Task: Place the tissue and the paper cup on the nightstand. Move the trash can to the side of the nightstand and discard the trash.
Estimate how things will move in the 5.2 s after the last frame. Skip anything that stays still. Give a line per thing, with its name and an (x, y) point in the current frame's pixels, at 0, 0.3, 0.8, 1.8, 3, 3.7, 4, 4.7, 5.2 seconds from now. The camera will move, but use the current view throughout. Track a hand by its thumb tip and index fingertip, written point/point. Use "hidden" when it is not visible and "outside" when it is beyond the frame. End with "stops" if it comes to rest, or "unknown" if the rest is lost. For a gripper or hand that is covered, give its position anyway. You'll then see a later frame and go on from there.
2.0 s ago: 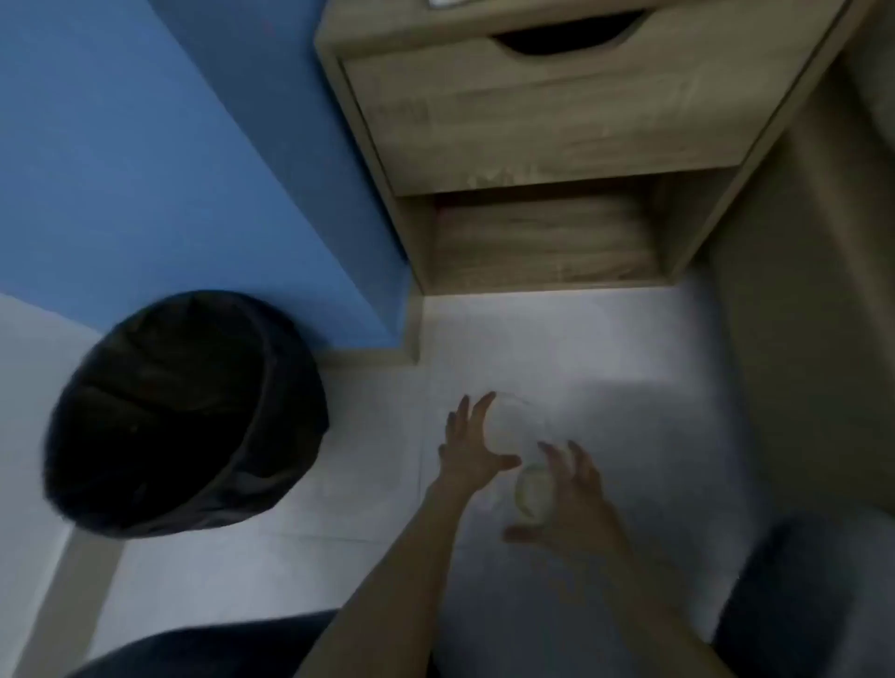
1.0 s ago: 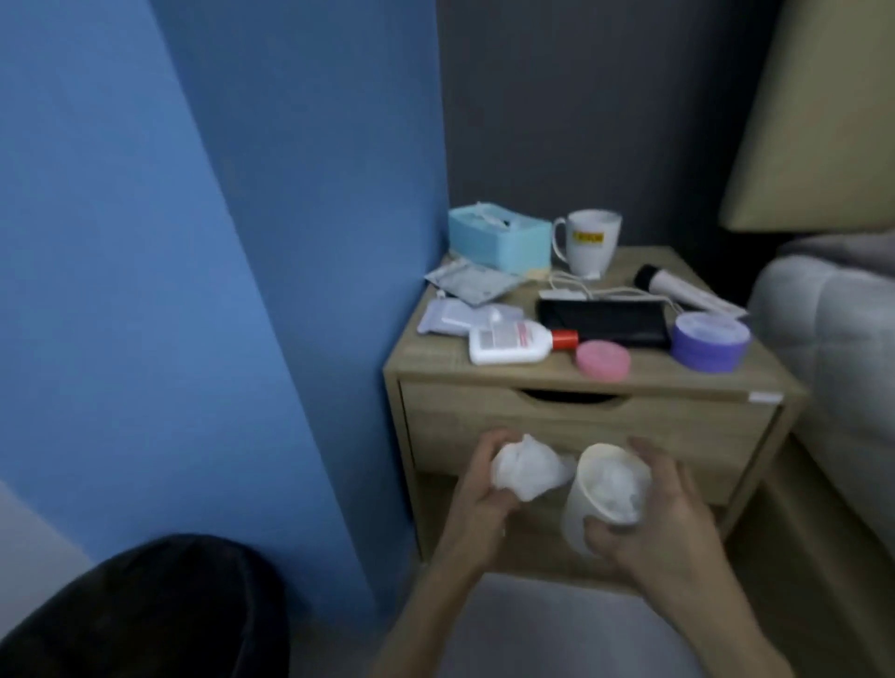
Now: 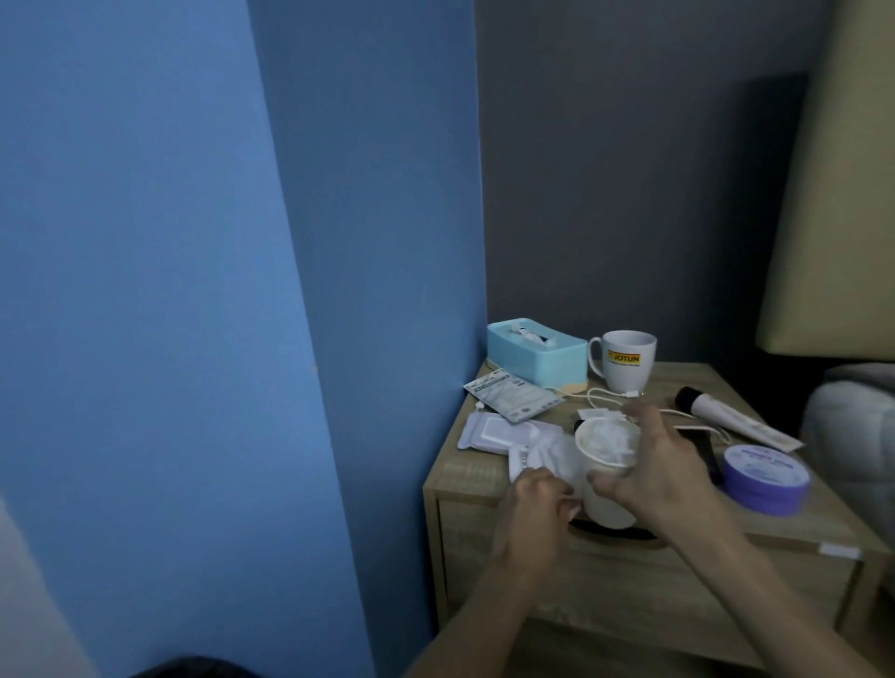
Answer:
crumpled white tissue: (557, 459) (552, 441) (557, 449) (566, 471) (553, 444) (578, 467) (537, 462) stops
white paper cup: (607, 468) (613, 458) (616, 437) stops
left hand: (574, 499)/(570, 499) (545, 467)/(549, 459) (565, 462)/(548, 444) (563, 482)/(554, 458) (557, 470)/(542, 461) (564, 448)/(554, 414) (580, 318)/(585, 326) unknown
right hand: (594, 476)/(621, 406) (600, 459)/(631, 401) (605, 445)/(644, 385) (620, 491)/(623, 417) (630, 512)/(616, 444) (618, 441)/(625, 387) (692, 305)/(667, 293) unknown

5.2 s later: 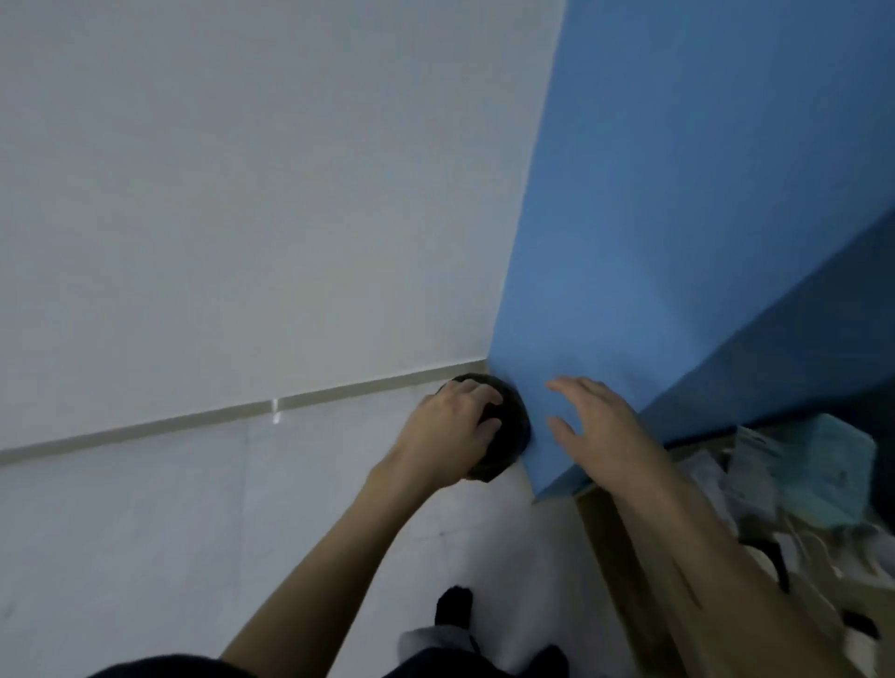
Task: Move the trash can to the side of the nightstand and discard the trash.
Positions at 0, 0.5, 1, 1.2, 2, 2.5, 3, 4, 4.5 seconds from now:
crumpled white tissue: (706, 486) (706, 486) (706, 486) (706, 486) (706, 486) (706, 486) (706, 486) (695, 498) (697, 531)
black lined trash can: (501, 426) (501, 426) (479, 423) (480, 426) (524, 604) (543, 645) stops
left hand: (496, 412)/(500, 388) (460, 443)/(455, 424) (470, 471)/(474, 461) (467, 469)/(472, 466) (514, 676)/(517, 665) (589, 615)/(588, 587) (683, 574)/(660, 549) (709, 543)/(720, 514) (698, 538)/(703, 524)
right hand: (551, 413)/(548, 380) (504, 439)/(491, 420) (508, 462)/(499, 464) (504, 462)/(498, 469) (564, 661)/(554, 666) (635, 627)/(625, 591) (748, 639)/(753, 596) (732, 581)/(751, 544) (739, 581)/(760, 543)

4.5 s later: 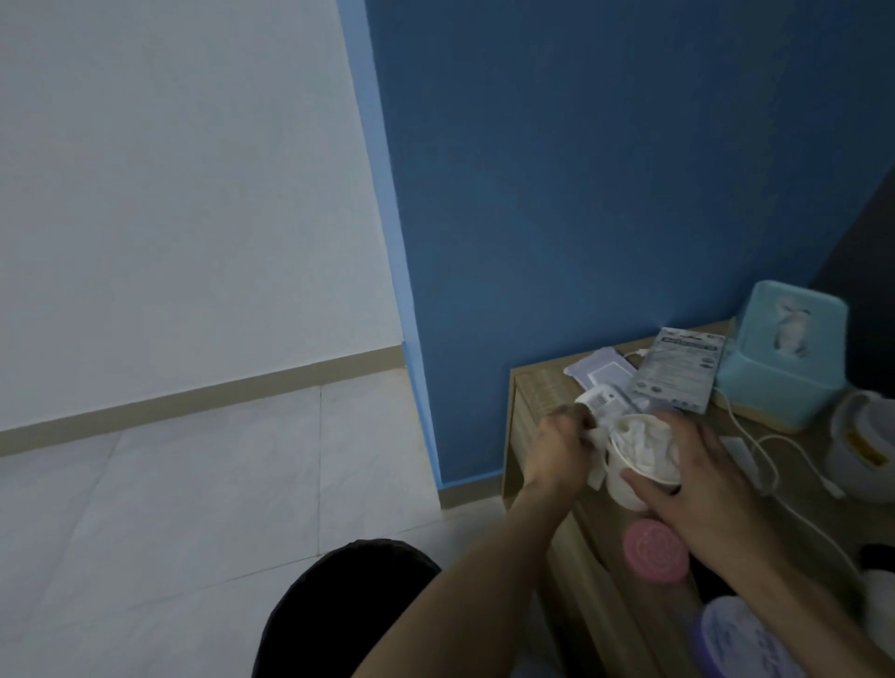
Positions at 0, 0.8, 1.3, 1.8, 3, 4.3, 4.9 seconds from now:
crumpled white tissue: (594, 447) (319, 608) outside hidden hidden hidden hidden
white paper cup: (640, 460) (357, 585) hidden hidden hidden hidden hidden
black lined trash can: (343, 615) (343, 615) (343, 615) (343, 615) (343, 615) (382, 667) (367, 589)
flat printed package: (680, 368) (680, 368) (680, 368) (680, 368) (679, 340) (366, 455) (366, 455)
left hand: (576, 436)/(586, 418) (271, 620)/(295, 602) (337, 672)/(342, 658) (417, 527)/(421, 501) (559, 459)/(570, 453) (281, 665)/(285, 656) (275, 615)/(284, 601)
right hand: (626, 476)/(651, 406) (344, 629)/(358, 541) (370, 676)/(390, 587) (454, 480)/(457, 442) (686, 393)/(683, 389) outside (416, 579)/(434, 587)

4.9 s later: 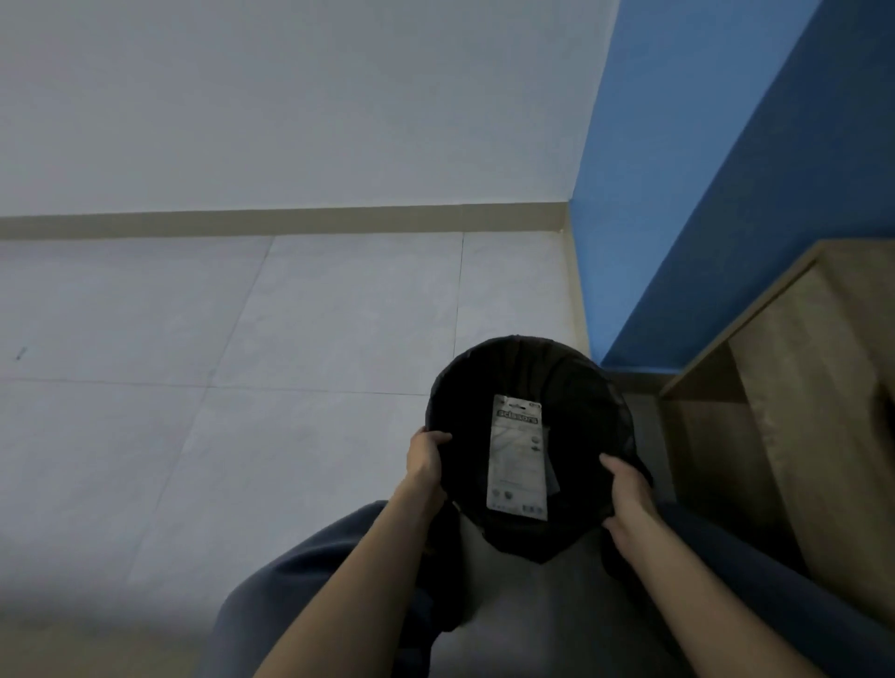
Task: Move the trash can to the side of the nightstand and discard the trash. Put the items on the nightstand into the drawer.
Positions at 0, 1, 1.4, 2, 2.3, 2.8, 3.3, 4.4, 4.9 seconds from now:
black lined trash can: (531, 445) (539, 289) (541, 298) stops
wooden drawer: (832, 419) (832, 419) (832, 419) (873, 559) (880, 560) (811, 516) (826, 520) stops
purple round jar: outside outside outside outside outside outside outside outside (861, 655)
left hand: (454, 440)/(460, 430) (587, 349)/(564, 340) outside outside/(886, 456) outside/(888, 450) (770, 496)/(758, 436) (879, 460)/(875, 383) outside/(882, 507) (765, 612)/(730, 571)
right hand: (597, 454)/(603, 466) (776, 352)/(770, 338) outside outside outside outside outside outside (807, 613)/(824, 574)

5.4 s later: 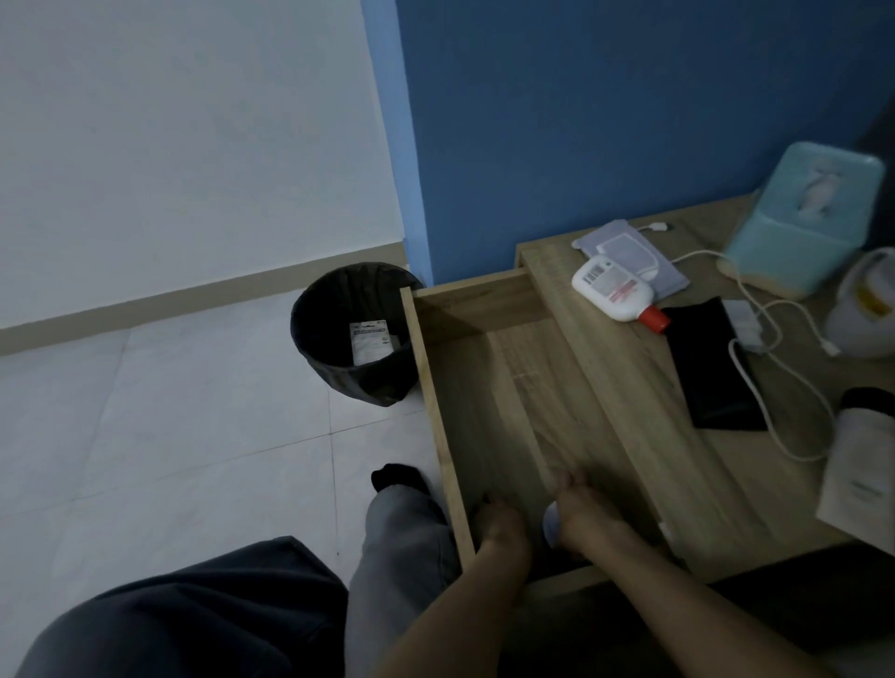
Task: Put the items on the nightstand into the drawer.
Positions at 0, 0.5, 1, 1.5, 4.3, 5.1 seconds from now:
purple round jar: (557, 524) (602, 517) stops
white tube with black cap: (861, 468) (865, 450) (838, 447) (855, 458) hidden (547, 458)
black flat wallet: (713, 363) (713, 363) (717, 344) (708, 373) (500, 425) (500, 425)
white bottle with red cap: (614, 289) (614, 289) (614, 289) (614, 289) (618, 316) (487, 322)
white charger plug: (744, 324) (744, 324) (744, 324) (744, 324) (756, 323) (552, 314)
left hand: (516, 528)/(498, 488) (701, 397)/(683, 377) (791, 386)/(692, 330) (739, 410)/(653, 364) (626, 328)/(616, 289) (515, 324)/(481, 322)
right hand: (549, 518)/(560, 472) (814, 472)/(890, 462) (793, 470)/(859, 464) (813, 487)/(892, 471) (695, 342)/(719, 332) (543, 339)/(553, 312)

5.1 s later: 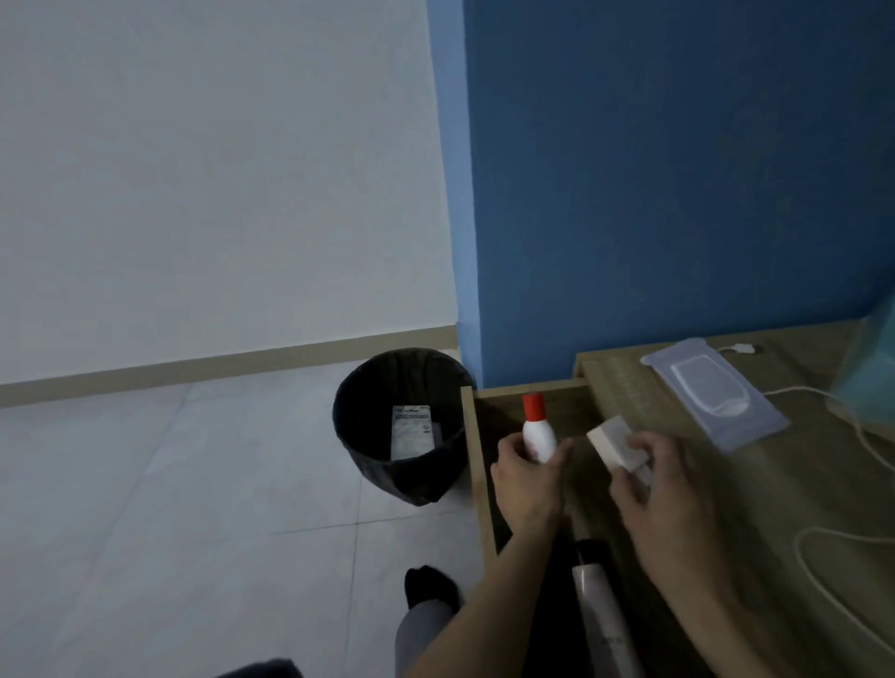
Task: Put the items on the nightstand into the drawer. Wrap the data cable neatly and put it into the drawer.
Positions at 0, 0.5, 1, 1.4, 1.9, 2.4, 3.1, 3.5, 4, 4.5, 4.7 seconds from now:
white bottle with red cap: (538, 440) (513, 464) (513, 467) (522, 485) (522, 485) (522, 485) (522, 485) (522, 485) hidden hidden hidden
white charger plug: (618, 446) (564, 471) (564, 467) (568, 471) (572, 476) (572, 476) (572, 476) (572, 476) (572, 476) hidden hidden
lavender wet wipes pack: (713, 391) (713, 391) (713, 391) (713, 391) (692, 412) (567, 496) (532, 578) (548, 602) (548, 602) hidden hidden
white data cable: (839, 534) (839, 534) (839, 534) (839, 534) (839, 534) (839, 534) (839, 534) (839, 534) (890, 498) hidden hidden
left hand: (571, 447)/(531, 436) (508, 450)/(525, 454) (512, 458)/(503, 450) (609, 412)/(591, 405) (634, 458)/(641, 450) (504, 498)/(480, 458) (500, 512)/(494, 477) (514, 513)/(503, 486) (625, 471)/(593, 402) unknown
right hand: (606, 475)/(619, 443) (569, 488)/(574, 475) (568, 473)/(571, 458) (657, 412)/(681, 379) (673, 456)/(712, 436) (547, 562)/(590, 510) (533, 590)/(555, 537) (809, 591)/(876, 579) outside unknown

